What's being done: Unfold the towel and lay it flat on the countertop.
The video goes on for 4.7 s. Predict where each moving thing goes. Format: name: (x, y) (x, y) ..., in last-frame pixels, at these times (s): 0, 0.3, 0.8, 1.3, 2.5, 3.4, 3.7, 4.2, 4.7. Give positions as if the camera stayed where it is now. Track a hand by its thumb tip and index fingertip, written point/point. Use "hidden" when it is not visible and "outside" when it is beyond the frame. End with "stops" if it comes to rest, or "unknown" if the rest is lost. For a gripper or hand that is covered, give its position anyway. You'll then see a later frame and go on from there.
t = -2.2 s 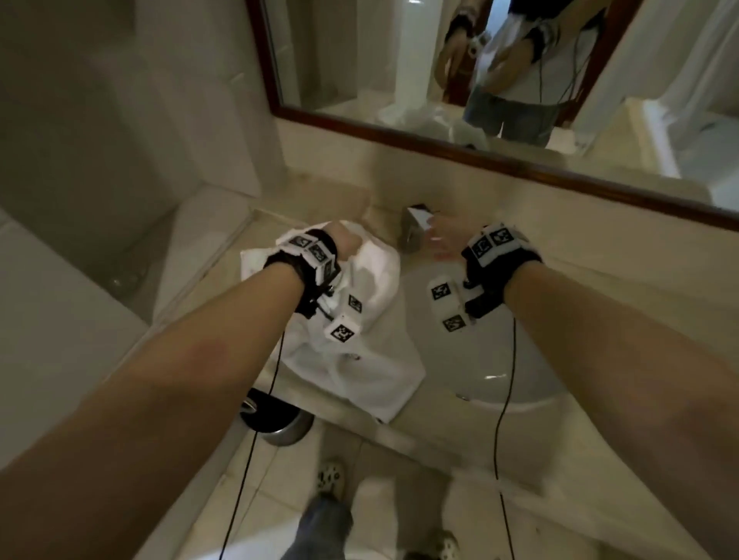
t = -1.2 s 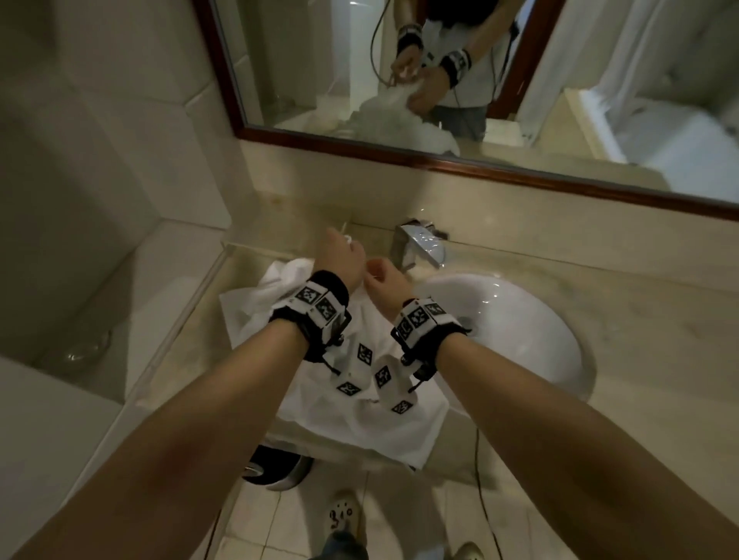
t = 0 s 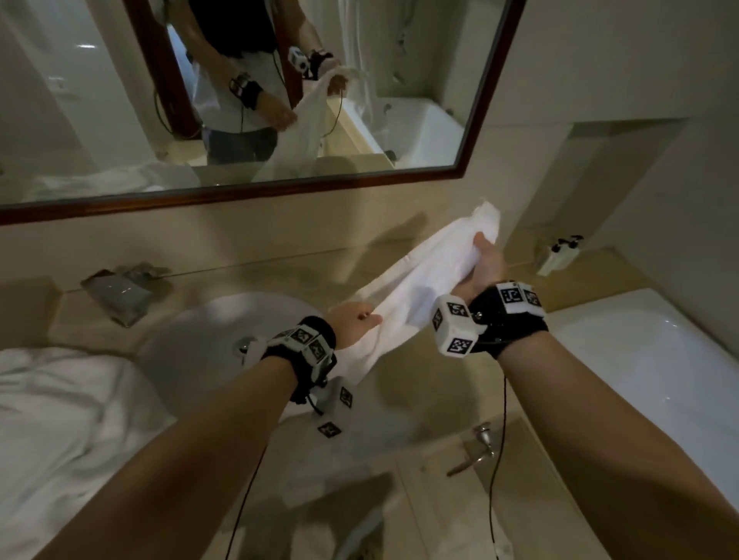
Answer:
white hand towel with red flower logo: (398, 303) (439, 317) (459, 342) (449, 352) (429, 341) (418, 321) (419, 327) (424, 327) (425, 327)
left hand: (378, 314)/(366, 331) (426, 398)/(413, 389) (420, 387)/(420, 388) (438, 304)/(422, 281) (364, 279)/(353, 278) (373, 283)/(355, 266) (373, 281)/(347, 270) (364, 292)/(346, 283) (364, 353)/(363, 356)
right hand: (466, 230)/(447, 251) (560, 210)/(535, 208) (499, 224)/(482, 233) (464, 251)/(453, 261) (492, 264)/(492, 265) (426, 267)/(423, 254) (417, 272)/(419, 258) (460, 289)/(459, 282) (483, 327)/(485, 324)

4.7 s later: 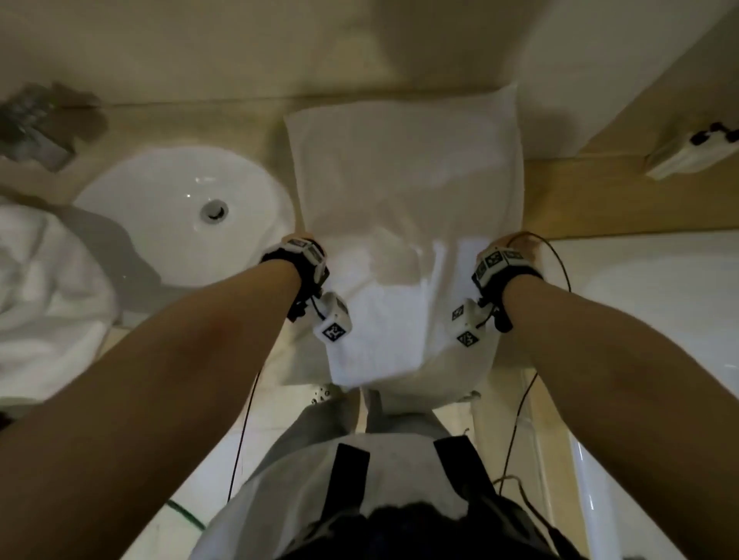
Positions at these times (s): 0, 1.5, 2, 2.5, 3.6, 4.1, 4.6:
white hand towel with red flower logo: (404, 248) hidden (403, 281) (404, 281) (394, 248) (392, 252) (393, 239)

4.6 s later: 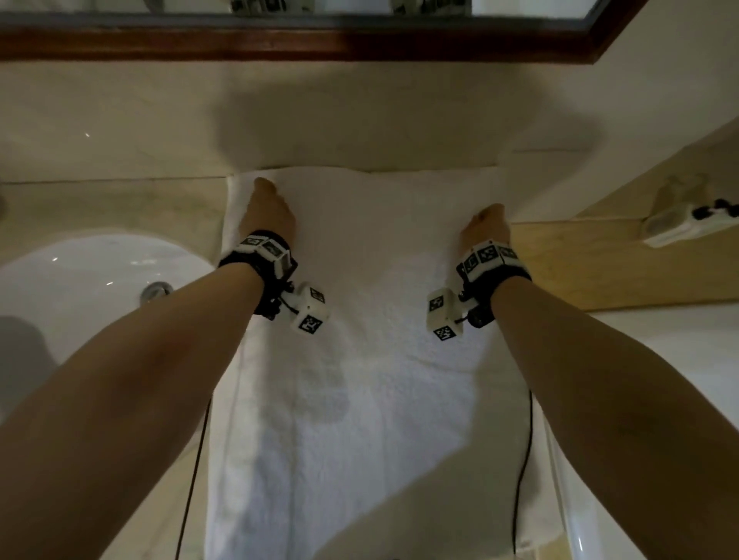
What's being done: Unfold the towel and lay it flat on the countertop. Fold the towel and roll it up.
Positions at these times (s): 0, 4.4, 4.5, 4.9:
white hand towel with red flower logo: (372, 352) (333, 388) (349, 390) (347, 374)
right hand: (481, 218)/(485, 217) (391, 332)/(403, 319) (415, 327)/(426, 316) (408, 216)/(419, 206)

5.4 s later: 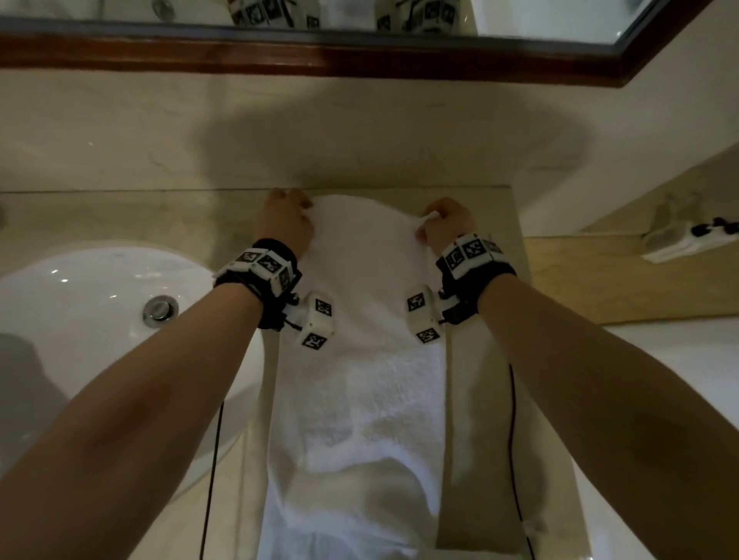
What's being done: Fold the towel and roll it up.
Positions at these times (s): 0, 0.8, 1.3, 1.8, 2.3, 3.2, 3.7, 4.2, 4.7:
white hand towel with red flower logo: (364, 375) (366, 375) (365, 388) (365, 397) (365, 418) (368, 436) (365, 444) (366, 449) (368, 458)
left hand: (298, 215)/(302, 198) (324, 229)/(332, 204) (331, 263)/(320, 243) (324, 249)/(324, 229) (330, 271)/(326, 248) (336, 296)/(331, 262) (350, 320)/(348, 274) (344, 321)/(333, 298) (419, 451)/(421, 424)
right hand: (424, 225)/(421, 217) (440, 253)/(433, 245) (431, 259)/(436, 257) (433, 254)/(427, 238) (419, 281)/(424, 254) (416, 301)/(416, 275) (412, 331)/(417, 317) (412, 334)/(417, 305) (404, 333)/(408, 300)

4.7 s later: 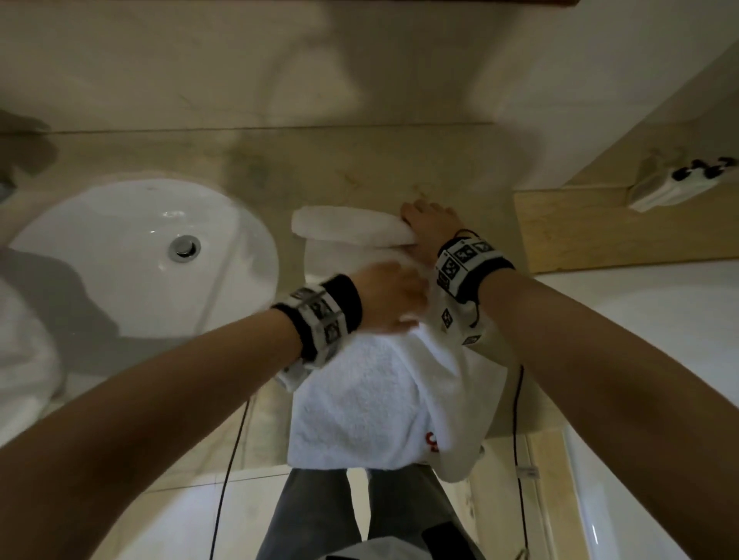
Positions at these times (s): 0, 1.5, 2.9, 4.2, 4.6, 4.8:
white hand towel with red flower logo: (369, 344) (384, 341) (379, 327) (391, 337) (387, 346) (390, 349)
left hand: (412, 327)/(414, 312) (363, 419)/(368, 385) (367, 217)/(366, 216) (359, 247)/(357, 218) (347, 276)/(362, 248) (369, 284)/(371, 253)
right hand: (399, 242)/(403, 216) (423, 228)/(416, 203) (403, 216)/(419, 214) (413, 255)/(416, 227) (413, 265)/(427, 242) (411, 277)/(412, 242)

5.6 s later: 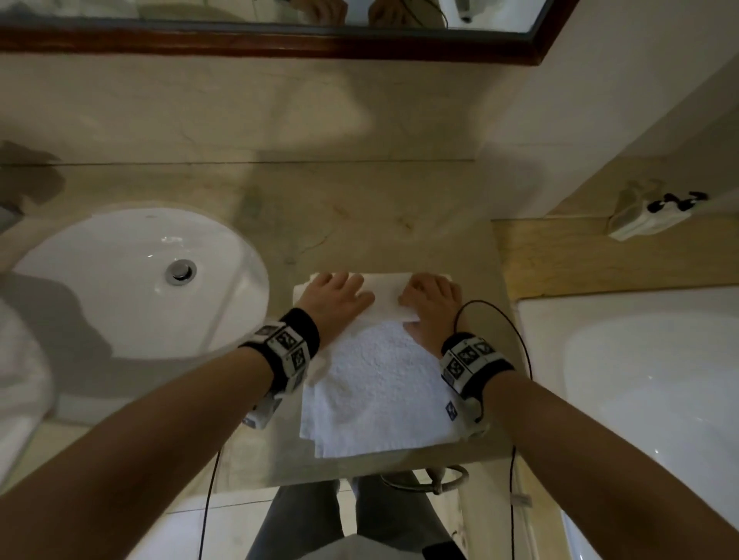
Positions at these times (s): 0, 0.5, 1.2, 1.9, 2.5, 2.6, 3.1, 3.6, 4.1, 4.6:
white hand towel with red flower logo: (379, 352) (380, 353) (387, 338) (384, 302) (390, 328) (389, 330) (104, 257) outside outside outside
left hand: (338, 317)/(352, 304) (359, 307)/(345, 256) (365, 357)/(352, 334) (338, 322)/(344, 284) (365, 357)/(354, 307) (367, 359)/(357, 312) (80, 311)/(62, 264) outside outside outside
right hand: (409, 337)/(407, 312) (401, 307)/(408, 282) (405, 351)/(417, 330) (415, 316)/(412, 279) (408, 354)/(400, 302) (407, 355)/(395, 306) (160, 269)/(140, 233) outside outside outside

